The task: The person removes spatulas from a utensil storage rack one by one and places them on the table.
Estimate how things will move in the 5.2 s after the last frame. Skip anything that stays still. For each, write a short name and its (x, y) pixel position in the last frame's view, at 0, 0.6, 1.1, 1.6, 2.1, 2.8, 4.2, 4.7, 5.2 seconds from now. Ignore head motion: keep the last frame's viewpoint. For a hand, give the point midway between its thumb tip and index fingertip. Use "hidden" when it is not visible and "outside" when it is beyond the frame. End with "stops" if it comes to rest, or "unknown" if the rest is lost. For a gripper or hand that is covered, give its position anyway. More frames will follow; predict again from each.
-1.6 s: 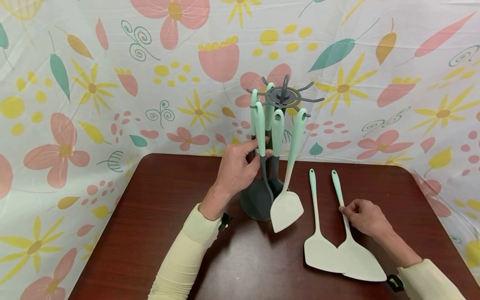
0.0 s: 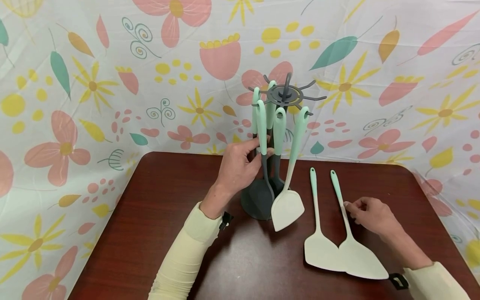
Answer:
white spatula with mint handle: (287, 183) (287, 183) (287, 183) (287, 183) (287, 183) (287, 183) (288, 183) (291, 178) (298, 177)
right hand: (356, 209) (362, 195) (353, 193) (344, 187) (332, 183) (310, 175) (296, 177) (298, 176) (307, 176)

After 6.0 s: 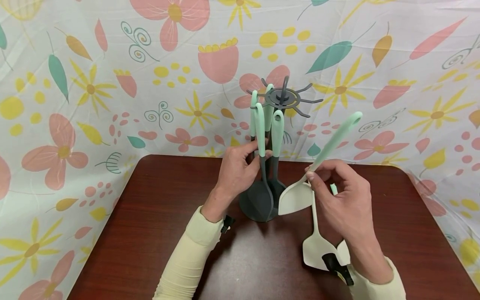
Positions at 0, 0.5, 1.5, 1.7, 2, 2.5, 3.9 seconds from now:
white spatula with mint handle: (307, 175) (320, 179) (345, 192) (346, 193) (347, 199) (348, 206) (335, 215)
right hand: (317, 173) (329, 176) (355, 185) (357, 186) (358, 186) (357, 191) (341, 203)

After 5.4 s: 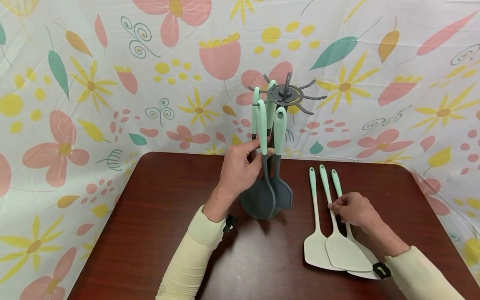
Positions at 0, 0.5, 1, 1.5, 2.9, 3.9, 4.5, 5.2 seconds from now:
right hand: (340, 211) (340, 211) (340, 210) (341, 205) (315, 171) (286, 171) stops

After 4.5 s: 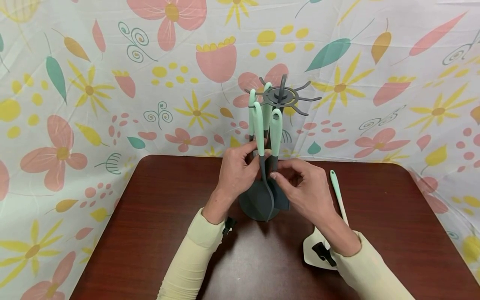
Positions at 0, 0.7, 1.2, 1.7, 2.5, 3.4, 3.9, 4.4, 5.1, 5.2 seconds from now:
gray spatula with mint handle: (274, 164) (275, 165) (279, 167) (289, 167) (325, 172) (358, 177) (368, 179) (374, 189) (369, 198) (368, 200)
right hand: (281, 171) (280, 171) (285, 173) (293, 174) (328, 180) (361, 183) (372, 185) (376, 197) (374, 205) (372, 206)

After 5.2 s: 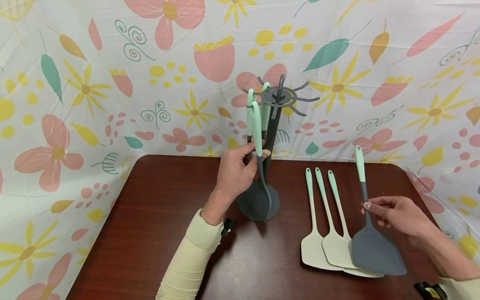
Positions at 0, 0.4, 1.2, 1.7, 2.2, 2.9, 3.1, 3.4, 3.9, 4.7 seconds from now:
gray spatula with mint handle: (365, 200) (361, 205) (356, 212) (354, 212) (354, 212) (356, 219) stops
right hand: (370, 206) (367, 210) (362, 217) (361, 218) (361, 218) (367, 212) (366, 210) (357, 204) (334, 196) (299, 175)

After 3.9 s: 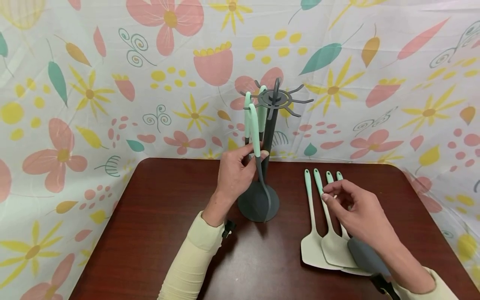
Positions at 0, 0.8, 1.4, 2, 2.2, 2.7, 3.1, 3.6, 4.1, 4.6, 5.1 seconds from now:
gray spatula with mint handle: (259, 169) (259, 169) (259, 166) (258, 166) (256, 166) (255, 166) (255, 171) (266, 176) (287, 179) (314, 181) (341, 185)
left hand: (274, 151) (275, 151) (270, 148) (269, 149) (269, 148) (270, 148) (273, 150) (272, 153) (266, 156) (256, 160) (247, 161)
right hand: (331, 195) (296, 175) (268, 164) (264, 164) (263, 164) (262, 164) (264, 172) (273, 175) (295, 178) (323, 178) (353, 178)

